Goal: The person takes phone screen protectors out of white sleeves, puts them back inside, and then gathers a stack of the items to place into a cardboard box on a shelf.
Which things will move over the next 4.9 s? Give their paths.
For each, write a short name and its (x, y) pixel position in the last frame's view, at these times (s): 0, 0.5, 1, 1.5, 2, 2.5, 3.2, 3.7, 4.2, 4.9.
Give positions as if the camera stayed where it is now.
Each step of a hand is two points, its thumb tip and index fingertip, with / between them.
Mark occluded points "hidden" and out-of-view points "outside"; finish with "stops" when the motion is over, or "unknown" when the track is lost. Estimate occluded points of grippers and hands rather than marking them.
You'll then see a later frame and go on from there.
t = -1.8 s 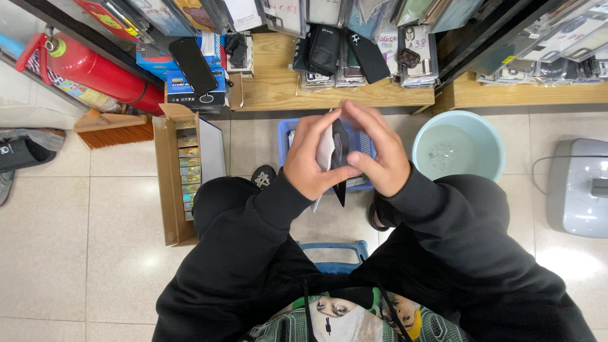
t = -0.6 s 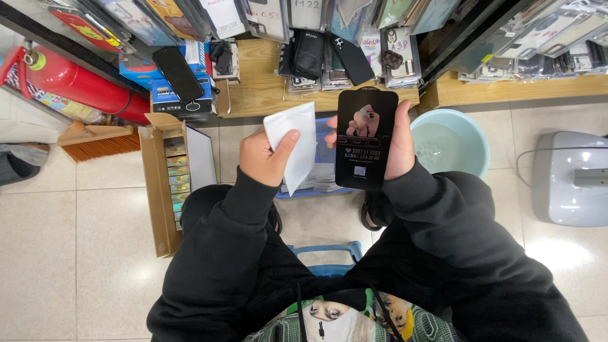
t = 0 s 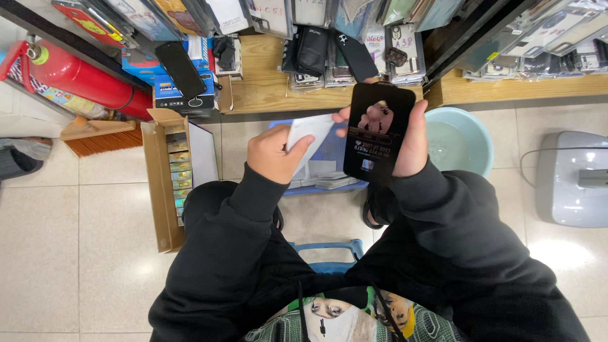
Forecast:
black glass screen protector: (378, 133) (368, 138) (370, 138) (394, 111) (382, 108) (366, 118) hidden hidden hidden hidden
single white sleeve: (309, 141) (320, 143) (324, 146) (322, 174) (319, 148) (322, 152) (324, 170) (317, 152) (306, 133) (304, 156)
left hand: (309, 134)/(299, 144) (317, 146)/(310, 150) (319, 152)/(315, 152) (321, 141)/(322, 138) (323, 141)/(326, 139) (328, 144)/(333, 139) (320, 134)/(319, 130) (319, 129)/(312, 134) (291, 120)/(289, 123) (295, 151)/(291, 152)
right hand: (435, 96)/(367, 108) (406, 114)/(358, 88) (393, 107)/(355, 86) (448, 82)/(416, 51) (434, 81)/(419, 71) (401, 96)/(415, 77) (334, 143)/(326, 121) (320, 148)/(320, 124) (303, 170)/(304, 183) (307, 150)/(308, 150)

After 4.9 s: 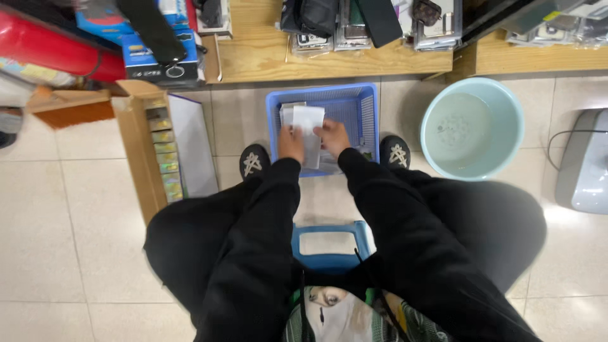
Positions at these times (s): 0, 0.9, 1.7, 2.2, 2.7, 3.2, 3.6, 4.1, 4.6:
stack of white sleeves: (289, 118) (298, 124) (319, 93) (336, 227) (276, 239) (316, 176) (320, 185) (325, 180) (325, 174)
green holographic packaging box: hidden (294, 111) (258, 61) (313, 304) (318, 300) stops
left hand: (298, 127)/(293, 126) (304, 136)/(287, 130) (282, 106)/(270, 106) outside/(306, 317) (275, 266)/(243, 224) (322, 176)/(309, 128) (318, 209)/(303, 146) (303, 187)/(281, 139) (293, 173)/(266, 131)
right hand: (311, 128)/(312, 127) (301, 126)/(310, 129) (322, 109)/(325, 93) (322, 260)/(332, 226) (273, 274)/(275, 243) (324, 207)/(323, 207) (337, 202)/(325, 206) (351, 204)/(332, 217) (356, 206)/(333, 212)

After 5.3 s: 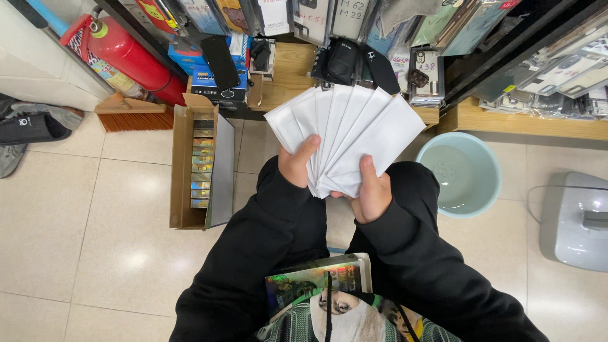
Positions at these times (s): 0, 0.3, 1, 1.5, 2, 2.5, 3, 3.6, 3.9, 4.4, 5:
stack of white sleeves: (342, 136) (342, 136) (342, 135) (343, 132) (344, 131) (347, 128) (356, 124) (349, 136) (321, 141) (309, 189) (320, 173)
left hand: (316, 137)/(295, 114) (310, 144)/(296, 121) (307, 142)/(291, 115) (304, 140)/(292, 122) (301, 141)/(292, 120) (306, 139)/(297, 119) (306, 134)/(300, 115) (304, 144)/(306, 116) (323, 143)/(312, 127) (306, 211)/(270, 164) (299, 207)/(267, 160)
right hand: (368, 152)/(349, 160) (373, 153)/(353, 161) (377, 155)/(357, 160) (381, 154)/(361, 157) (385, 154)/(363, 158) (391, 151)/(366, 157) (402, 150)/(376, 154) (351, 156)/(367, 143) (331, 168)/(353, 138) (297, 209)/(304, 169) (294, 198)/(313, 156)

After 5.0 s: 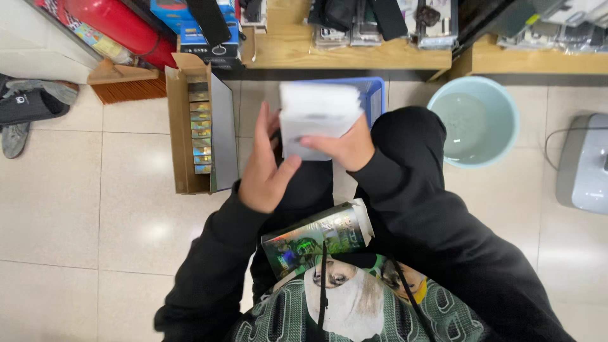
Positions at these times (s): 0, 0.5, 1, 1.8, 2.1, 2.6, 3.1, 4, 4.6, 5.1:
stack of white sleeves: (320, 119) (468, 103) (469, 296) (420, 296) (408, 297) (346, 246) (304, 242) hidden hidden hidden
green holographic packaging box: (316, 239) (329, 222) (330, 216) (322, 227) (323, 231) (301, 233) (291, 246) (283, 224) (282, 224) (220, 227)
left hand: (298, 154)/(260, 106) (312, 239)/(303, 203) (330, 224)/(325, 212) (315, 227)/(317, 207) (306, 233)/(320, 218) (318, 241)/(304, 209) (314, 269)/(302, 228) (277, 232)/(255, 222) (290, 234)/(285, 236) (249, 224)/(243, 221)
right hand: (294, 148)/(311, 101) (485, 121)/(473, 74) (486, 286)/(480, 265) (432, 288)/(393, 262) (385, 285)/(367, 260) (356, 260)/(359, 224) (312, 247)/(315, 242) (319, 213)/(333, 191) (319, 219)/(312, 217) (268, 214)/(260, 188)

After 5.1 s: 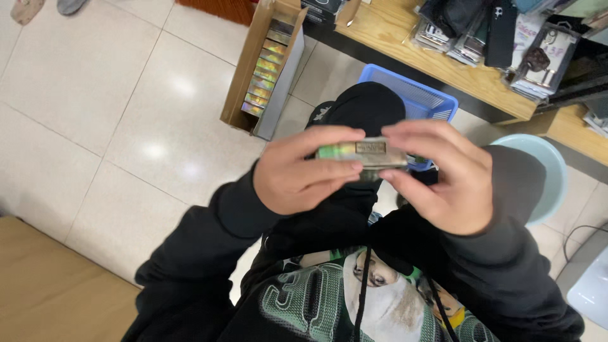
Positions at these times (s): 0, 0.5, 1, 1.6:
green holographic packaging box: (363, 156) (221, 79) (238, 100) (244, 118)
left hand: (356, 170)/(365, 163) (206, 74)/(202, 51) (237, 95)/(220, 85) (242, 112)/(226, 114)
right hand: (381, 169)/(390, 139) (384, 99)/(382, 81) (462, 119)/(457, 117) (460, 123)/(454, 118)

